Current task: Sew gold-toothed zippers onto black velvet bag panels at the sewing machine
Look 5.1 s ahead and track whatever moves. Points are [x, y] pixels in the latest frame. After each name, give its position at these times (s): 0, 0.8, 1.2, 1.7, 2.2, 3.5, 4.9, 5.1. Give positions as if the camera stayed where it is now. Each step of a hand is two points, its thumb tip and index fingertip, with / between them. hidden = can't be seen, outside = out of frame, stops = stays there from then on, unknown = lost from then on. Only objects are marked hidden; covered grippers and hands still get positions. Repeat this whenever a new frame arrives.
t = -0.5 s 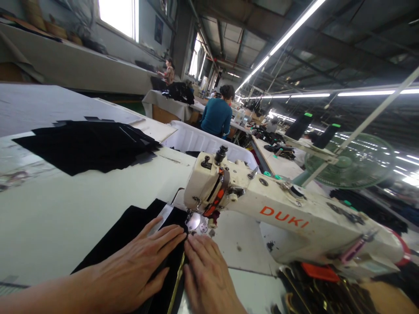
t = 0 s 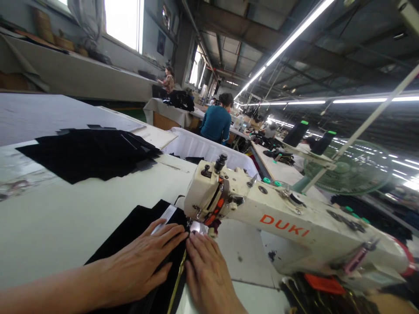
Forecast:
black velvet panel with white label and leather trim: [139, 240] [138, 237] [136, 236] [137, 237] [123, 273] [119, 284] [140, 244] [139, 246]
gold-toothed black zipper: [180, 272] [182, 269] [181, 268] [180, 273] [178, 291] [176, 301] [183, 264] [183, 267]
left hand: [167, 256]/[187, 235] [166, 254]/[188, 233] [167, 251]/[189, 233] [169, 251]/[190, 231] outside/[159, 307] outside outside/[176, 286] outside/[183, 281]
right hand: [188, 258]/[185, 238] [193, 259]/[185, 237] [196, 259]/[185, 238] [198, 257]/[187, 236] outside outside [202, 252]/[187, 237] [201, 242]/[198, 233]

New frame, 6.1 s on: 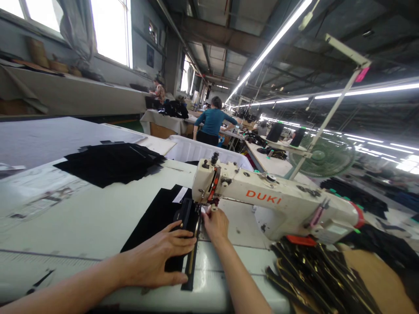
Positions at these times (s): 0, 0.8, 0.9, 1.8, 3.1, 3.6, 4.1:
black velvet panel with white label and leather trim: [162, 223] [162, 225] [162, 222] [169, 203] [172, 195] stops
gold-toothed black zipper: [194, 240] [193, 238] [193, 237] [195, 219] stops
left hand: [183, 287]/[200, 248] [179, 283]/[199, 251] [176, 283]/[197, 251] [181, 249]/[200, 227] [184, 238]/[199, 217] stops
right hand: [205, 215]/[206, 217] [206, 210]/[206, 207] [206, 221]/[201, 216] [202, 238]/[192, 236] [203, 232]/[193, 220] stops

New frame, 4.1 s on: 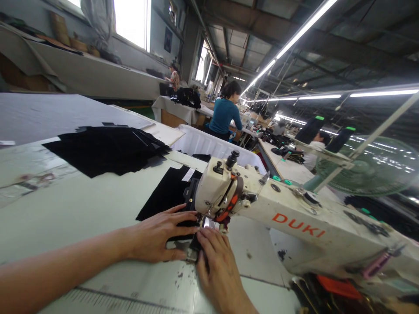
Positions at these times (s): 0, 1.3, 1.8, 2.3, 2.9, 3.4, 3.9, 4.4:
black velvet panel with white label and leather trim: [170, 199] [246, 268] [224, 282] [232, 298] [232, 301] [231, 281] [234, 269] [232, 268]
gold-toothed black zipper: [197, 230] [202, 259] [184, 290] [198, 287] [188, 297] [192, 273] [196, 267] [196, 265]
plain black velvet panel: hidden hidden [109, 173] [150, 281] [137, 277] [151, 263] [157, 253] [154, 253]
right hand: [208, 253]/[197, 234] [211, 270]/[208, 243] [203, 290]/[190, 259] [200, 310]/[185, 282] outside [199, 270]/[196, 247] [206, 253]/[201, 235] [203, 244]/[203, 227]

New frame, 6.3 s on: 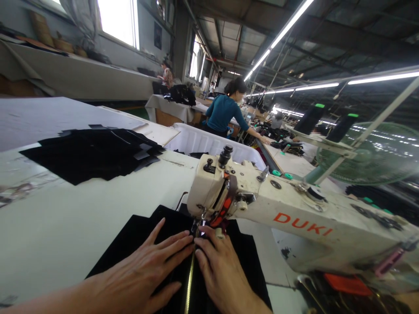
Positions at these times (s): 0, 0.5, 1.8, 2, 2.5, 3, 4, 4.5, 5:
black velvet panel with white label and leather trim: [232, 266] [229, 271] [231, 260] [229, 278] [235, 306] [234, 311] [233, 307] outside [234, 295]
gold-toothed black zipper: [191, 270] [191, 269] [192, 262] [190, 280] [188, 284] [187, 292] [187, 288] [187, 290] [187, 275]
plain black velvet panel: [145, 257] [143, 259] [151, 251] [127, 273] [123, 284] [121, 290] [120, 294] [121, 292] [124, 287]
left hand: [172, 282]/[198, 249] [172, 281]/[199, 251] [177, 257]/[199, 234] [180, 253]/[198, 233] outside/[158, 311] outside outside outside outside
right hand: [198, 251]/[191, 240] [213, 250]/[206, 234] [201, 245]/[196, 226] [201, 245]/[196, 227] outside outside outside outside outside

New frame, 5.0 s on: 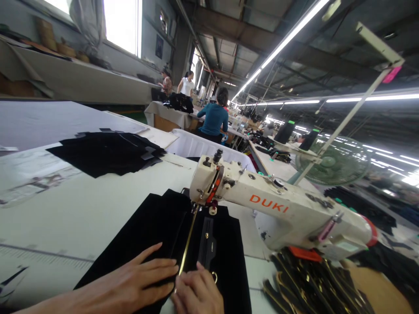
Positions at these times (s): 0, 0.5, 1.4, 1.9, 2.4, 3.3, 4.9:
black velvet panel with white label and leather trim: [221, 257] [221, 241] [221, 227] [225, 219] [225, 220] [225, 221] hidden
gold-toothed black zipper: [188, 242] [190, 231] [194, 214] [194, 212] [194, 210] [195, 211] hidden
plain black velvet panel: [145, 242] [156, 222] [169, 206] [169, 198] [167, 197] [170, 202] hidden
left hand: [141, 309]/[180, 292] [153, 277]/[186, 261] [173, 231]/[194, 221] [177, 229]/[197, 220] [179, 230]/[197, 221] [179, 225]/[195, 221] unknown
right hand: [177, 285]/[170, 282] [184, 262]/[179, 257] [194, 225]/[189, 222] [198, 222]/[195, 217] unknown

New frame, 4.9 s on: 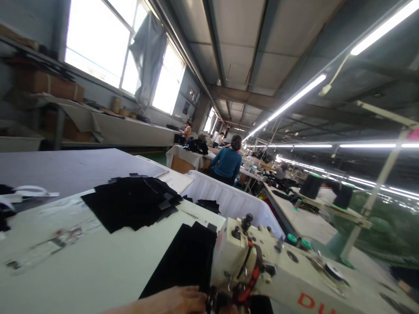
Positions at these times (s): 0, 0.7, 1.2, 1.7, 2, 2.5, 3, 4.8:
gold-toothed black zipper: hidden hidden [213, 311] [213, 307] [214, 303] [214, 303] [214, 299] outside

